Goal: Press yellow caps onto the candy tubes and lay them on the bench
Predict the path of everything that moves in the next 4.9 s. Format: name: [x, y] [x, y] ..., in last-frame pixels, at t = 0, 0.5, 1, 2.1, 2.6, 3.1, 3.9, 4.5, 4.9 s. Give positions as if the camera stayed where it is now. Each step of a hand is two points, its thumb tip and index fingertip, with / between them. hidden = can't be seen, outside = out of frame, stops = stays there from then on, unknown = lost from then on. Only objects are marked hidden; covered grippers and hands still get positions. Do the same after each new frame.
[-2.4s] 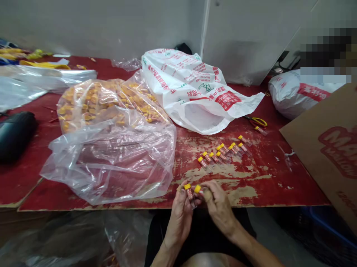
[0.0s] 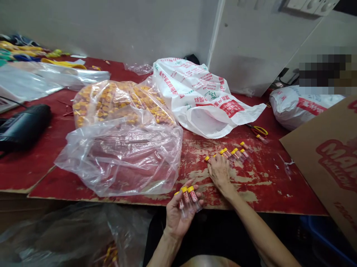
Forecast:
yellow-capped candy tube: [181, 202] [183, 199] [183, 201] outside hidden hidden hidden hidden hidden
yellow-capped candy tube: [187, 200] [189, 197] [189, 197] outside hidden hidden hidden hidden hidden
yellow-capped candy tube: [194, 198] [196, 198] [196, 199] outside hidden hidden hidden hidden hidden
yellow-capped candy tube: [209, 162] [214, 174] [220, 188] hidden hidden hidden hidden hidden hidden
yellow-capped candy tube: [216, 158] [216, 158] [216, 158] [216, 158] [216, 158] [216, 160] [213, 176] [210, 190] [202, 198]
left hand: [185, 190]/[190, 180] [188, 189]/[192, 178] [188, 189]/[192, 181] outside unknown
right hand: [210, 164]/[211, 161] [225, 185]/[228, 191] [222, 186]/[222, 191] outside [169, 228]/[161, 223] [219, 164]/[218, 159] unknown

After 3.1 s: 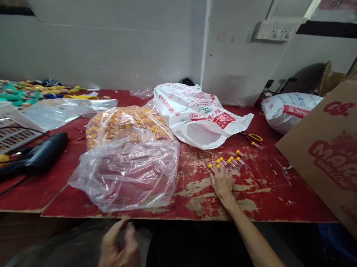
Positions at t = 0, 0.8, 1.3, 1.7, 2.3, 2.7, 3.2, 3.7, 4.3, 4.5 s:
yellow-capped candy tube: [212, 169] [208, 184] [205, 199] [198, 207] [196, 202] [193, 206] [190, 209] [190, 210] [194, 204] [196, 205]
yellow-capped candy tube: [222, 169] [222, 169] [222, 169] [218, 170] [216, 182] [214, 191] [195, 208] [194, 209] [198, 204] [200, 204]
yellow-capped candy tube: [220, 163] [220, 163] [220, 163] [220, 163] [220, 163] [220, 163] [220, 164] [216, 173] [212, 187] [209, 193]

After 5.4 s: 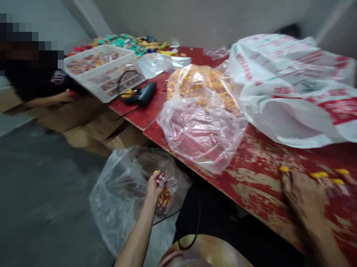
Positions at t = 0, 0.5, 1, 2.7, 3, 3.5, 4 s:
yellow-capped candy tube: [287, 174] hidden hidden [252, 195] [247, 196] [244, 199] [247, 197]
yellow-capped candy tube: [324, 182] [324, 182] [324, 182] [275, 196] [252, 197] stops
yellow-capped candy tube: [331, 181] [331, 181] [331, 181] [331, 181] [331, 181] [299, 180] hidden

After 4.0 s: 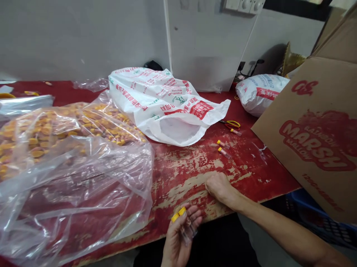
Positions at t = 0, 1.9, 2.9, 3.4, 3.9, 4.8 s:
yellow-capped candy tube: [224, 153] hidden [189, 212] [190, 213] [190, 213] [184, 213]
yellow-capped candy tube: [223, 145] [223, 145] [222, 144] hidden hidden [193, 210]
right hand: [200, 184]/[203, 182] [213, 175]/[218, 179] [223, 144]/[224, 142] [220, 175]/[227, 180] [224, 177]/[225, 182] [232, 138]/[232, 137]

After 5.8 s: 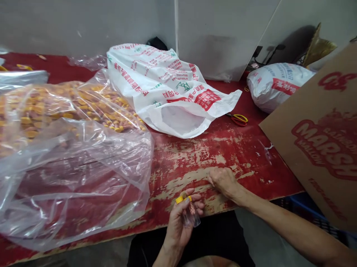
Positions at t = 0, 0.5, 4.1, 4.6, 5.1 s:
yellow-capped candy tube: [184, 210] [164, 233] hidden hidden hidden
yellow-capped candy tube: [192, 208] [172, 223] hidden hidden hidden
clear bag of yellow caps: [73, 157] [73, 157] [14, 151] [33, 177] [37, 179]
left hand: [193, 200]/[192, 188] [171, 224]/[169, 209] [37, 164]/[54, 164] [16, 171]/[38, 170] [23, 170]/[34, 168]
right hand: [211, 176]/[213, 179] [177, 234]/[174, 220] unknown

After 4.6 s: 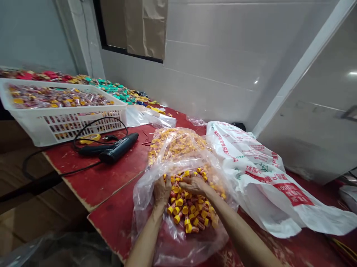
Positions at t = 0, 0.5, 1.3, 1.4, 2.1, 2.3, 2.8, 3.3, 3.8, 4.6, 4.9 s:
clear bag of yellow caps: [181, 189] [184, 193] [188, 189] [187, 189] [208, 195] stops
clear plastic tube: hidden hidden hidden hidden hidden hidden hidden [291, 226] outside outside outside
left hand: [167, 175]/[169, 179] [169, 176]/[169, 177] [168, 176]/[170, 178] [170, 177]/[171, 178] [194, 209]/[198, 207] [200, 204]/[202, 206] outside outside outside outside outside
right hand: [182, 183]/[183, 185] [200, 180]/[197, 175] [263, 248]/outside outside outside outside [293, 232]/[282, 222] [284, 225]/[279, 218] outside outside outside

